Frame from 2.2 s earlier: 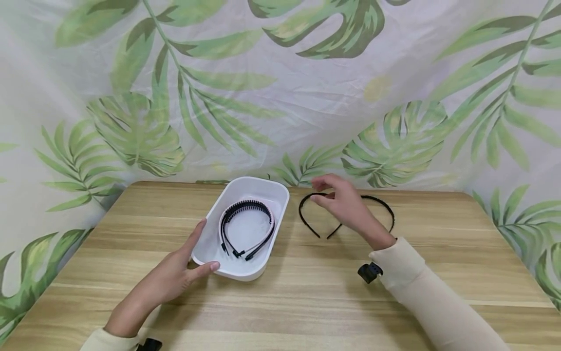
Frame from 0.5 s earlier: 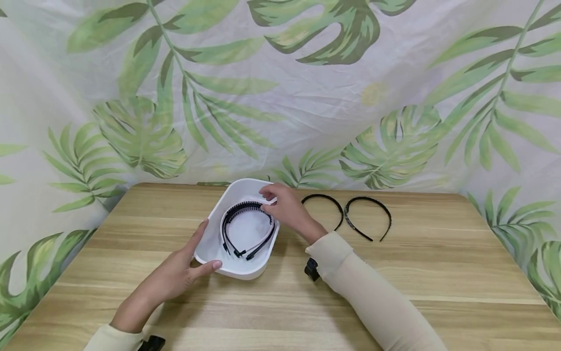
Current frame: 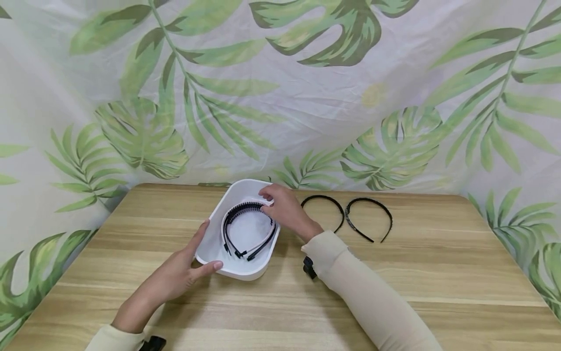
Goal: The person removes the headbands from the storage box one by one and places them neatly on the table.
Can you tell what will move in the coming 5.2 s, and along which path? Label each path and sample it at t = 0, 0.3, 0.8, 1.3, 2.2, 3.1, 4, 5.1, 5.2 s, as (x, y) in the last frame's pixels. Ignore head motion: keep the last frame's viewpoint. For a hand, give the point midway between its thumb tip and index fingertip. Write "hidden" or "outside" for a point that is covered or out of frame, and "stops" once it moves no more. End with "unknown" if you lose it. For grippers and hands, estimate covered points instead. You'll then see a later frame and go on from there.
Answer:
pink toothed headband: (248, 223) (248, 223) (248, 223) (249, 224) (249, 223) (251, 222) (253, 216) (289, 211) (293, 211)
right hand: (251, 201) (251, 201) (250, 202) (250, 202) (251, 201) (252, 198) (255, 192) (286, 186) (289, 186)

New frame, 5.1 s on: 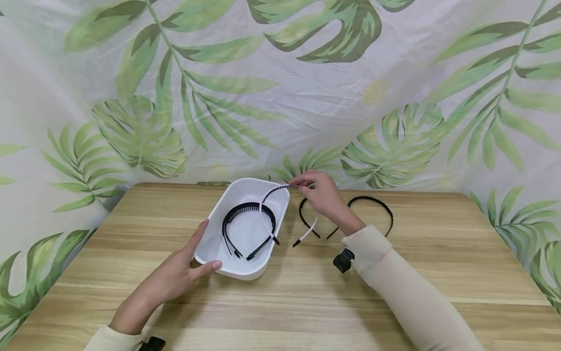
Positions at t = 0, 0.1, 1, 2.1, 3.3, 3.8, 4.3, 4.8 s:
pink toothed headband: (288, 210) (293, 210) (341, 210) (387, 210) (415, 219) (421, 219) stops
right hand: (285, 185) (288, 185) (332, 186) (374, 188) (399, 196) (405, 197) stops

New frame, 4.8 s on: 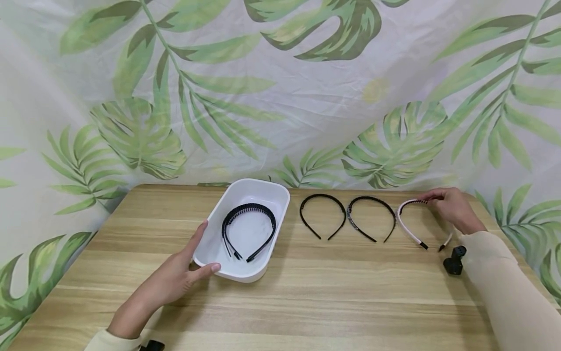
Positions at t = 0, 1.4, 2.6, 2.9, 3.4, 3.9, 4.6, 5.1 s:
right hand: (411, 199) (410, 199) (409, 194) (400, 193) (383, 194) (361, 197) (329, 199) (306, 199)

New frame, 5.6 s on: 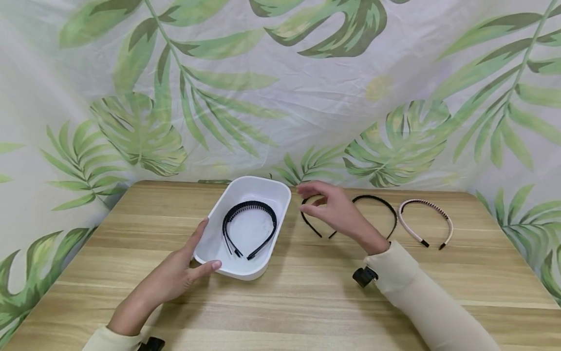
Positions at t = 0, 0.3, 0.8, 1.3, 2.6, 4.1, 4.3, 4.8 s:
right hand: (287, 197) (278, 195) (262, 195) (252, 193) (244, 197) (247, 200) stops

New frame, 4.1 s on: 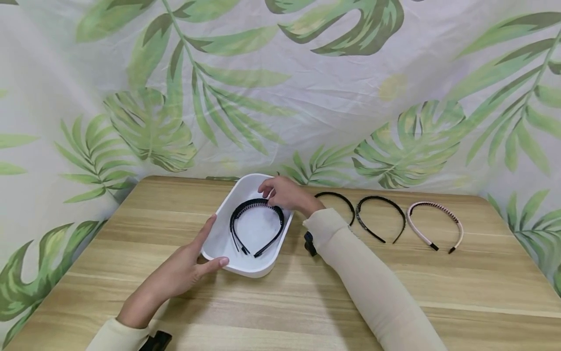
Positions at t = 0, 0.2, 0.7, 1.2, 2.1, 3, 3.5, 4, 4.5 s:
thin black toothed headband: (257, 224) (257, 224) (257, 223) (259, 221) (258, 219) (259, 216) (260, 213) (265, 210) (283, 217)
right hand: (254, 197) (255, 197) (255, 197) (255, 197) (256, 195) (255, 191) (256, 189) (261, 185) (279, 190)

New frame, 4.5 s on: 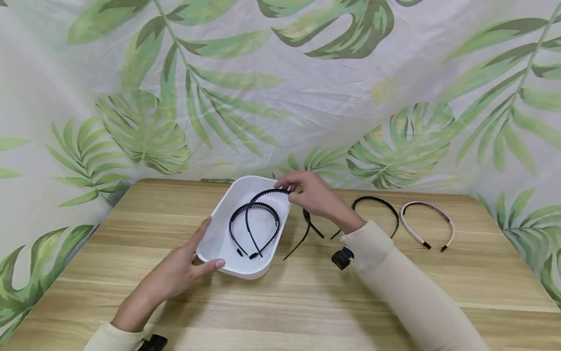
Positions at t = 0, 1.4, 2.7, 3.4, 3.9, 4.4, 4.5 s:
thin black toothed headband: (278, 218) (329, 250) (331, 267) stops
right hand: (275, 192) (319, 220) (321, 236) stops

